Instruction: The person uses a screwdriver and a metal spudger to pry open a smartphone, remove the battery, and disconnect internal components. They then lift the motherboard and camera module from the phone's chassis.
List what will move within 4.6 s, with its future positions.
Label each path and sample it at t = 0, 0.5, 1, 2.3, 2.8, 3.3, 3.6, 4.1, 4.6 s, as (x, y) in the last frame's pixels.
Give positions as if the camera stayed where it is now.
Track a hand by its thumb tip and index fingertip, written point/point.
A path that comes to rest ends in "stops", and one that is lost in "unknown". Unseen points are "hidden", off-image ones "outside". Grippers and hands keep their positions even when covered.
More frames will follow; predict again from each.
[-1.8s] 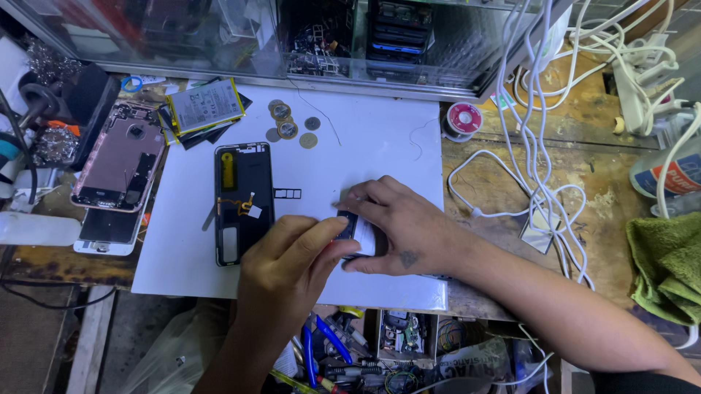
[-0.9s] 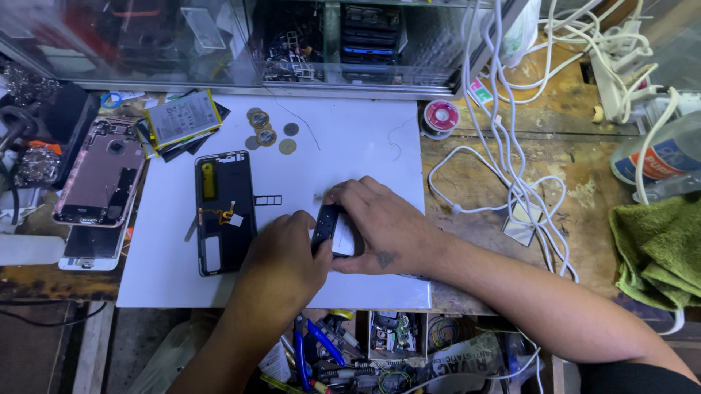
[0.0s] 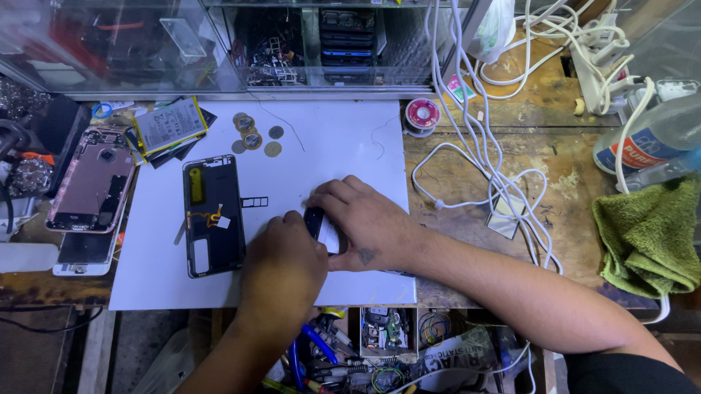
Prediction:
opened smartphone chassis with white battery: (335, 234) (333, 236) (346, 244) stops
orange and yellow screwdriver: hidden (290, 231) (249, 238) hidden hidden (285, 248) (270, 246) (344, 330) (391, 338)
small black plastic cover strip: (313, 223) (307, 227) (306, 238) (313, 227) (319, 237) (321, 248) stops
left hand: (318, 244)/(300, 232) (315, 236)/(296, 230) (247, 227)/(250, 195) (297, 264)/(300, 239) (293, 254)/(303, 223) (300, 265)/(294, 226) (289, 253)/(264, 219) (336, 287)/(325, 261) (378, 357)/(380, 332)
right hand: (319, 263)/(309, 203) (319, 272)/(304, 197) (313, 251)/(303, 220) (316, 256)/(309, 223) (315, 259)/(315, 223) (323, 271)/(324, 227) (320, 271)/(330, 227) (320, 267)/(325, 234) (319, 275)/(325, 234)

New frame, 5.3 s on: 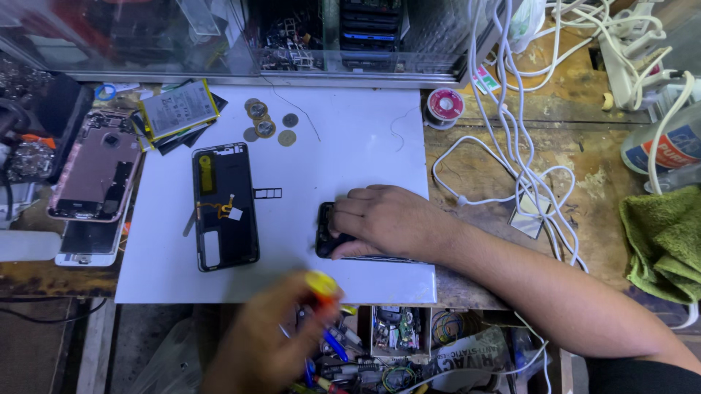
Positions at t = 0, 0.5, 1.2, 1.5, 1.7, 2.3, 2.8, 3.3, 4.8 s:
orange and yellow screwdriver: (322, 295) (296, 239) (299, 274) (309, 261) (285, 254) (280, 250) (282, 250) (282, 250) (273, 298)
small black plastic cover strip: (335, 243) (338, 238) (279, 233) (269, 227) stops
left hand: (328, 313)/(330, 296) (321, 237)/(306, 240) (321, 271)/(297, 263) (336, 264)/(306, 254) (294, 252)/(283, 248) (282, 249)/(276, 228) (283, 245)/(278, 225) (283, 244)/(278, 225) (302, 277)/(301, 272)
right hand: (339, 263)/(350, 231) (341, 262)/(340, 234) (341, 214)/(348, 203) (344, 219)/(352, 204) (343, 218)/(350, 202) (342, 245)/(327, 237) (332, 242)/(327, 237) (339, 241)/(328, 237) (350, 250)/(331, 235)

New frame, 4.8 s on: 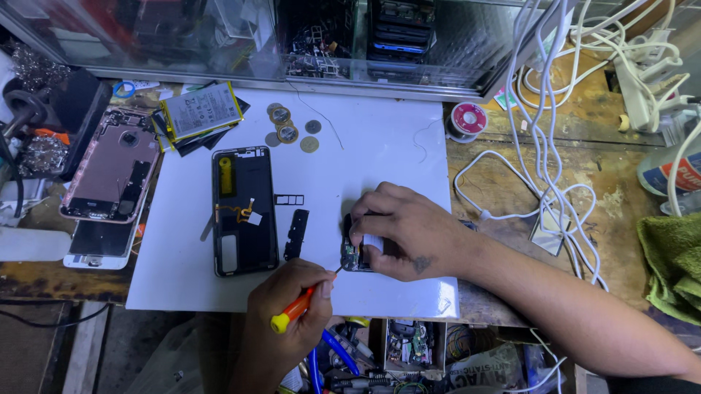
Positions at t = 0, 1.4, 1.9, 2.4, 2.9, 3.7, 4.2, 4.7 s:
orange and yellow screwdriver: (300, 304) (310, 301) (326, 314) (346, 298) (343, 302) (359, 126) (355, 188) (349, 193)
left hand: (328, 284)/(327, 278) (337, 282)/(334, 274) (347, 302)/(345, 281) (351, 311)/(354, 292) (360, 315)/(353, 292) (364, 126)/(364, 111) (354, 195)/(353, 191) (345, 207)/(342, 207)
right hand: (376, 257)/(358, 241) (372, 251)/(359, 238) (372, 247)/(361, 237) (373, 248)/(360, 235) (371, 247)/(359, 235) (358, 255)/(350, 245) (352, 250)/(348, 242) (354, 249)/(349, 240)

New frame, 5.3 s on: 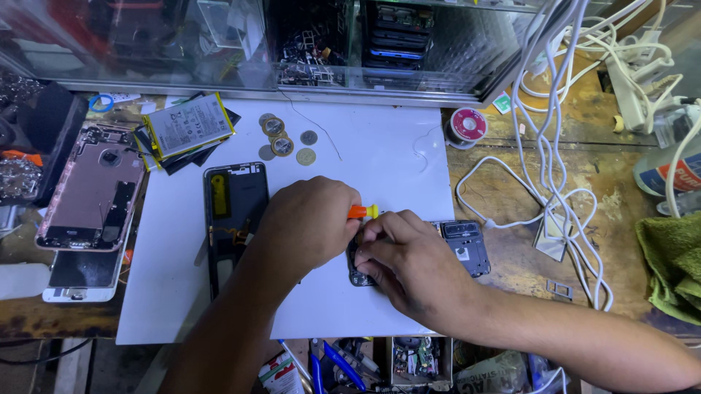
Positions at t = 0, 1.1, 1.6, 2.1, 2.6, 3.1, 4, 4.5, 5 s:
opened smartphone chassis with white battery: (418, 252) (400, 248) (391, 243) (365, 230) (375, 235) (380, 223) stops
orange and yellow screwdriver: (356, 212) (345, 238) (364, 282) (392, 268) (405, 277) (407, 287) (413, 295) (414, 305) (411, 295)
left hand: (353, 225)/(347, 224) (339, 247)/(326, 242) (404, 305)/(347, 280) (383, 264)/(394, 253) (399, 279)/(412, 273) (402, 275)/(405, 270) (402, 280)/(403, 278) (403, 284)/(405, 277) (404, 282)/(409, 275)
right hand: (366, 274)/(363, 262) (386, 309)/(372, 236) (418, 276)/(383, 219) (425, 291)/(416, 238) (437, 278)/(408, 241) (434, 271)/(405, 218) stops

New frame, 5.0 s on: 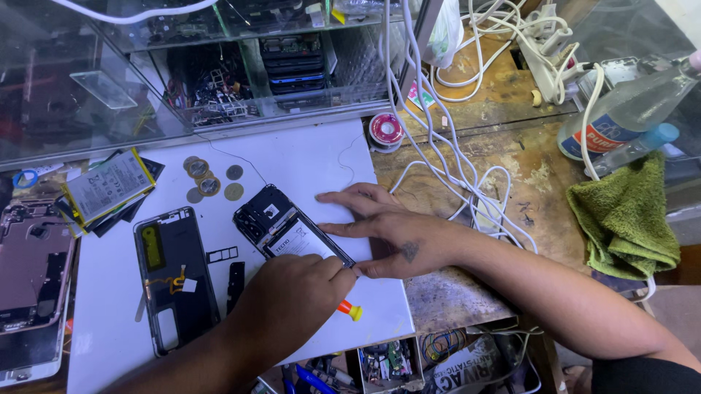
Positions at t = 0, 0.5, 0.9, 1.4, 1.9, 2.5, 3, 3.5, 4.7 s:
opened smartphone chassis with white battery: (294, 239) (293, 236) (293, 236) (290, 236) (290, 236) (299, 253) (298, 254) (298, 254) (294, 258)
orange and yellow screwdriver: (344, 306) (350, 313) (344, 305) (338, 283) (345, 294) (311, 239) (225, 181) (216, 193) (299, 323)
thin black antenna cable: hidden hidden hidden hidden hidden hidden (259, 176) (295, 162) (295, 162)
left hand: (335, 294)/(339, 286) (334, 299)/(339, 289) (335, 292)/(337, 286) (337, 298)/(338, 277) (340, 301)/(337, 283) (321, 246)/(317, 230) (239, 187)/(224, 175) (247, 191)/(225, 177) (312, 330)/(306, 300)
right hand: (365, 278)/(318, 234) (364, 277)/(318, 232) (363, 276)/(318, 232) (361, 277)/(318, 232) (361, 278)/(318, 233) (360, 282)/(316, 221) (360, 284)/(316, 214) (353, 282)/(319, 214) (358, 310)/(310, 252)

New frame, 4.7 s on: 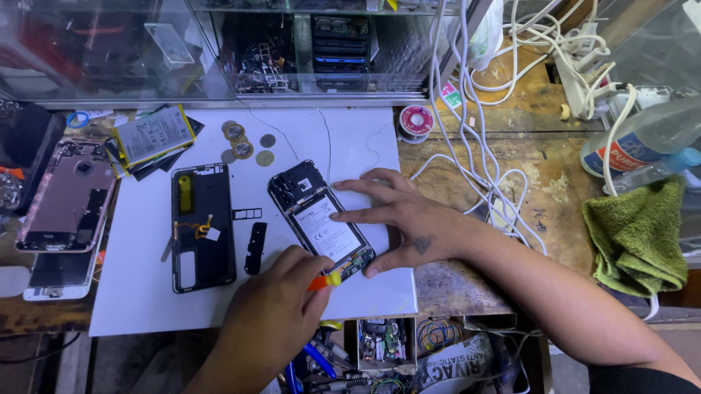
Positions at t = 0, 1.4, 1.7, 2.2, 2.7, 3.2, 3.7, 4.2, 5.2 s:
opened smartphone chassis with white battery: (321, 222) (315, 233) (312, 236) (312, 236) (312, 236) (312, 236) (316, 229) (318, 225) (316, 221)
orange and yellow screwdriver: (318, 283) (124, 277) (118, 266) hidden hidden hidden hidden (141, 260) (141, 260)
flat metal spudger: (168, 250) (168, 250) (168, 250) (168, 237) (160, 223) (131, 223) (115, 232) (285, 221) (340, 278)
black phone back cover: (204, 228) (204, 228) (204, 228) (207, 228) (216, 217) stops
left hand: (329, 292)/(326, 264) (143, 265)/(132, 235) (133, 274)/(131, 249) (169, 249)/(154, 241) (143, 238)/(124, 240) (102, 238)/(92, 231) (154, 267)/(167, 239) (315, 247)/(313, 237) (331, 285)/(331, 259)
right hand: (374, 281)/(336, 220) (368, 292)/(334, 233) (366, 276)/(341, 223) (361, 251)/(344, 217) (359, 252)/(342, 219) (359, 253)/(341, 221) (360, 256)/(333, 242) stops

